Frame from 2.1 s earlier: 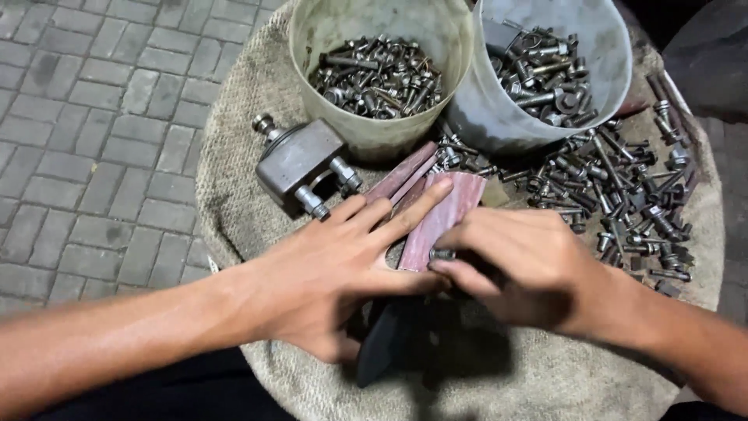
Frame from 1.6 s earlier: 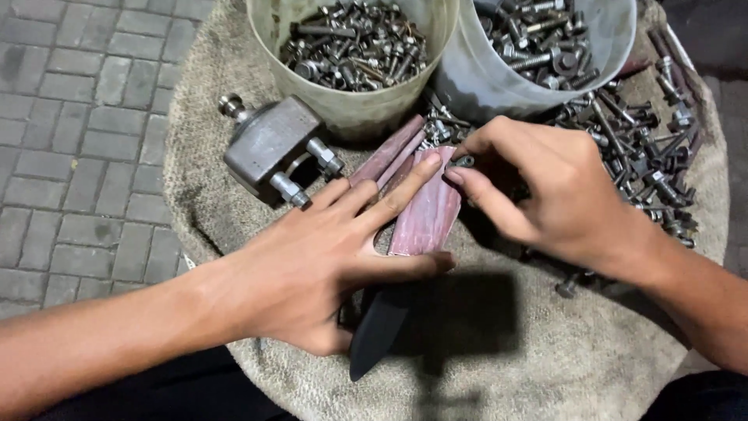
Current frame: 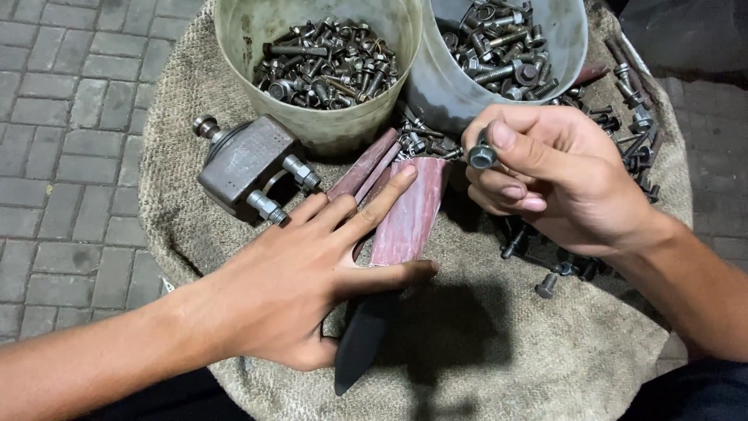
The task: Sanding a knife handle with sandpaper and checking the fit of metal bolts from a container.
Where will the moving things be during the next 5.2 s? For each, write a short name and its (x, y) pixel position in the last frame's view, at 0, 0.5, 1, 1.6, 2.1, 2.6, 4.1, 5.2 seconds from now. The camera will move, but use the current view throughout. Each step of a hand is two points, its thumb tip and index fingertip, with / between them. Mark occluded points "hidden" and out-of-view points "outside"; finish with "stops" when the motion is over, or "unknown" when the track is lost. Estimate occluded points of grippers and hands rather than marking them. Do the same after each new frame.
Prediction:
dark hex-head bolt: (483, 154) (474, 165) (468, 161) (451, 181) (423, 203) (420, 201) (432, 176) (411, 247)
left hand: (364, 342)/(433, 271) (358, 345)/(433, 271) (363, 342)/(428, 272) (376, 346)/(429, 278) (371, 340)/(423, 279) (355, 347)/(428, 281) (372, 354)/(422, 285) (373, 352)/(436, 278)
right hand: (491, 138)/(468, 161) (485, 150)/(463, 168) (478, 146)/(458, 164) (456, 171)/(449, 177) (422, 221)/(428, 191) (426, 210)/(421, 203) (433, 185)/(436, 171) (422, 242)/(410, 242)

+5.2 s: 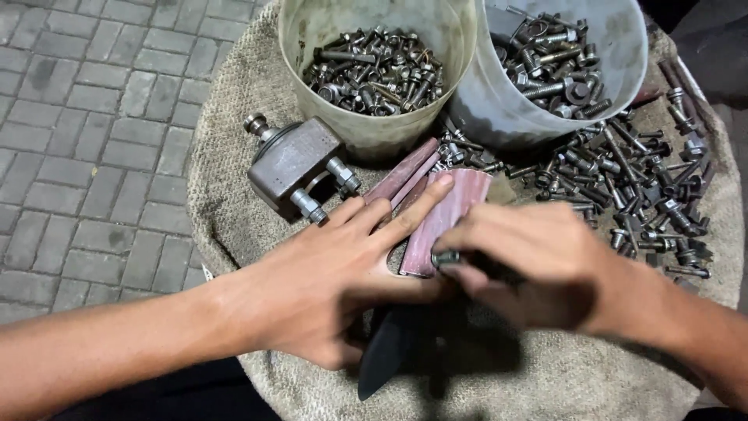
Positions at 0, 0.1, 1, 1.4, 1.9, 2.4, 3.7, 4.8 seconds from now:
dark hex-head bolt: (445, 258) (463, 204) (459, 214) (494, 199) (463, 202) (454, 225) (462, 209) (448, 262)
left hand: (397, 360)/(468, 293) (396, 359)/(458, 296) (387, 352)/(456, 301) (400, 350)/(479, 297) (359, 328)/(424, 244) (393, 305)/(412, 274) (388, 320)/(411, 288) (396, 307)/(415, 285)
right hand: (457, 255)/(445, 253) (464, 214)/(462, 199) (466, 215)/(446, 208) (490, 213)/(495, 193) (459, 215)/(465, 196) (453, 235)/(452, 222) (463, 219)/(459, 212) (448, 265)/(443, 263)

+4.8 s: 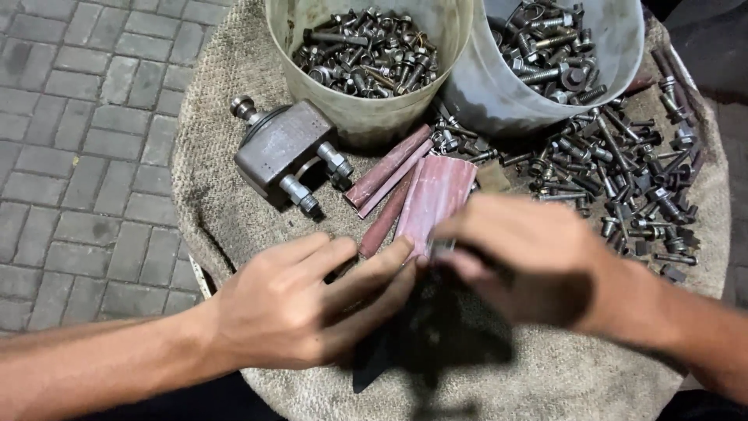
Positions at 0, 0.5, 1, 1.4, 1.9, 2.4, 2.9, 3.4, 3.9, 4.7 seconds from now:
dark hex-head bolt: (441, 247) (456, 189) (447, 205) (444, 199) (434, 240) (450, 186) (440, 205) (421, 249) (452, 182) (438, 234)
left hand: (387, 293)/(407, 271) (390, 288)/(392, 268) (381, 294)/(418, 253) (389, 292)/(398, 254) (384, 287)/(396, 255) (388, 284)/(401, 249) (386, 293)/(400, 260) (388, 295)/(390, 271) stops
right hand: (441, 250)/(435, 248) (454, 199)/(457, 186) (450, 208)/(456, 199) (446, 215)/(447, 188) (428, 254)/(427, 240) (451, 189)/(448, 185) (443, 208)/(432, 197) (433, 254)/(413, 247) (453, 186)/(447, 176) (462, 229)/(460, 253)

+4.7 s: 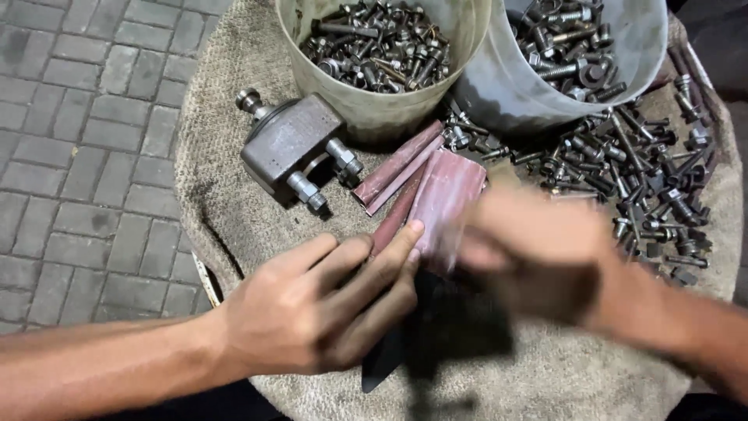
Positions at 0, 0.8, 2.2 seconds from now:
dark hex-head bolt: (450, 237) (453, 205) (459, 222)
left hand: (402, 299)/(399, 280) (410, 305)/(401, 286) (402, 298)/(422, 271)
right hand: (475, 232)/(473, 257) (464, 205)/(445, 207) (460, 221)/(470, 232)

